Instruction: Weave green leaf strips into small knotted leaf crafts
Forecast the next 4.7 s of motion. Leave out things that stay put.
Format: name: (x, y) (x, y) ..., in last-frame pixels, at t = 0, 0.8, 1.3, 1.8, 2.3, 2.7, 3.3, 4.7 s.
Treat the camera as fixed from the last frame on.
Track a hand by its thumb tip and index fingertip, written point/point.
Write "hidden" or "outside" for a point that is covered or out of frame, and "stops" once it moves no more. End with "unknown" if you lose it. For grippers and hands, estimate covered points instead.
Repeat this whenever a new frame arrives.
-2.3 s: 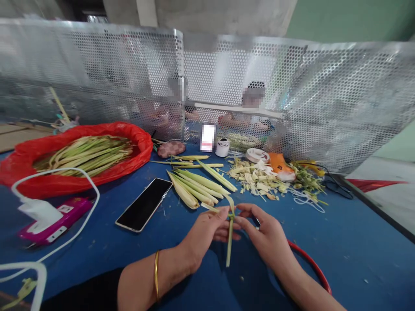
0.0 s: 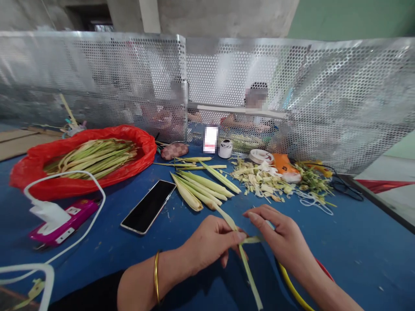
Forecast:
woven green leaf strip craft: (240, 241) (234, 228) (234, 221) (233, 219) (236, 224) (235, 222) (234, 221) (232, 218)
left hand: (250, 234)/(249, 252) (237, 227)/(243, 237) (240, 220)/(243, 222) (243, 221)/(243, 225) (244, 223)/(246, 220) (241, 222)/(240, 216) (239, 222)/(241, 217) (236, 217)/(234, 213)
right hand: (249, 214)/(243, 220) (244, 235)/(235, 243) (246, 236)/(232, 233) (232, 248)/(219, 241) (245, 219)/(244, 229) (240, 217)/(244, 234) (246, 230)/(232, 231) (238, 227)/(234, 233)

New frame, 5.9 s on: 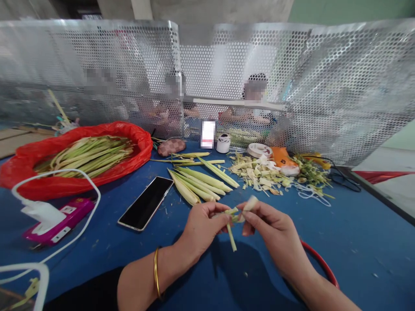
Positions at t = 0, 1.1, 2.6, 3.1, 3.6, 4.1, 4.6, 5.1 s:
woven green leaf strip craft: (233, 215) (233, 216) (241, 239) (234, 223) (224, 212) (229, 211) stops
left hand: (237, 214)/(233, 213) (233, 216)/(234, 212) (248, 240)/(243, 250) (241, 226)/(238, 236) (231, 205)/(230, 212) (242, 219)/(237, 211) (236, 213)/(229, 204) (238, 215)/(231, 206)
right hand: (243, 210)/(239, 214) (240, 216)/(248, 232) (243, 203)/(244, 213) (240, 214)/(241, 221) (242, 229)/(237, 233) (232, 230)/(235, 248) (229, 247)/(238, 261) (239, 218)/(236, 228)

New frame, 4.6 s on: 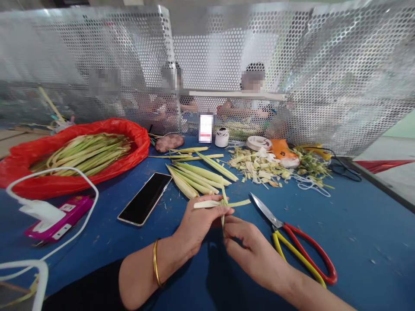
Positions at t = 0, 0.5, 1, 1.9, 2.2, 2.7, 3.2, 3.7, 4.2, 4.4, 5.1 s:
woven green leaf strip craft: (224, 205) (226, 204) (226, 203) (233, 221) (235, 228) (238, 232) (238, 226) (234, 220) (236, 218) (228, 199) (230, 206)
left hand: (233, 206)/(227, 197) (235, 208)/(229, 200) (233, 202)/(230, 200) (241, 227)/(244, 231) (242, 218)/(230, 242) (245, 234)/(226, 246) (247, 221)/(235, 243) (242, 214)/(236, 228) (242, 213)/(240, 216) (233, 202)/(227, 193) (234, 209)/(229, 198)
right hand: (227, 239)/(235, 252) (237, 210)/(234, 221) (238, 204)/(239, 220) (239, 202)/(244, 216) (236, 208)/(231, 204) (238, 211)/(238, 219) (245, 198)/(241, 205) (239, 200)/(242, 210) (249, 193)/(248, 190) (246, 206)/(244, 214) (228, 223)/(238, 241)

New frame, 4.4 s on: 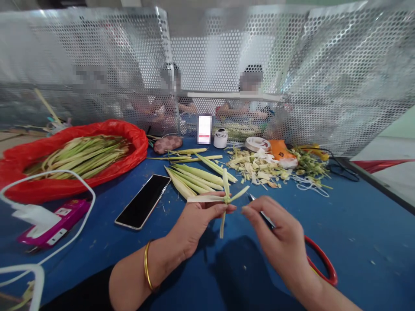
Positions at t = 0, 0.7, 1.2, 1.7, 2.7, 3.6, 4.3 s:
woven green leaf strip craft: (228, 200) (229, 207) (223, 202) (228, 208) (232, 212) (237, 232) (240, 232)
left hand: (232, 204)/(226, 194) (233, 210)/(228, 200) (227, 207)/(223, 198) (236, 212)/(235, 208) (237, 208)/(234, 216) (244, 238)/(237, 251) (245, 221)/(244, 240)
right hand: (245, 208)/(244, 216) (228, 225)/(237, 244) (229, 219)/(240, 241) (232, 216)/(232, 229) (237, 203)/(239, 216) (233, 215)/(236, 227) (253, 194)/(246, 191)

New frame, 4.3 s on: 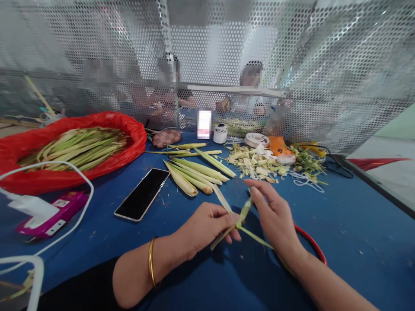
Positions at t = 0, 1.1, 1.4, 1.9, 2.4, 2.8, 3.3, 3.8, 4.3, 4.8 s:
woven green leaf strip craft: (238, 225) (234, 213) (226, 205) (227, 201) (228, 206) (231, 209) (230, 204) (230, 205) (223, 200) (225, 206)
left hand: (243, 214)/(242, 232) (233, 215)/(231, 233) (235, 205)/(237, 207) (234, 202)/(234, 198) (235, 209)/(234, 204) (231, 210)/(235, 208) (234, 208)/(233, 204) (234, 207)/(234, 204) (225, 197)/(224, 197) (231, 206)/(230, 204)
right hand: (252, 188)/(244, 186) (242, 211)/(240, 219) (235, 215)/(227, 218) (239, 212)/(228, 210) (234, 213)/(229, 219) (236, 205)/(239, 215) (231, 204)/(237, 212) (230, 203)/(234, 210) (235, 212)/(221, 212) (236, 208)/(228, 212)

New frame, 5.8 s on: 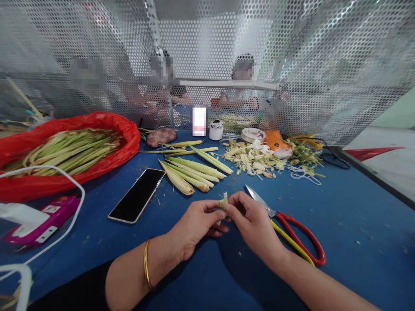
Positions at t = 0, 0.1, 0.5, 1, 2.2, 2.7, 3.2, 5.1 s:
woven green leaf strip craft: (224, 204) (224, 204) (228, 205) (227, 209) (229, 212) (228, 212) (222, 201) (220, 189)
left hand: (231, 213)/(233, 210) (230, 212)/(232, 209) (231, 206)/(230, 199) (230, 214)/(233, 211) (229, 210)/(222, 203) (228, 210)/(221, 204) (222, 201)/(216, 197) (215, 200)/(225, 199)
right hand: (225, 203)/(230, 213) (225, 202)/(230, 212) (227, 200)/(231, 206) (229, 203)/(227, 206) (239, 194)/(243, 206) (256, 181)/(255, 195) (273, 223)/(268, 211) unknown

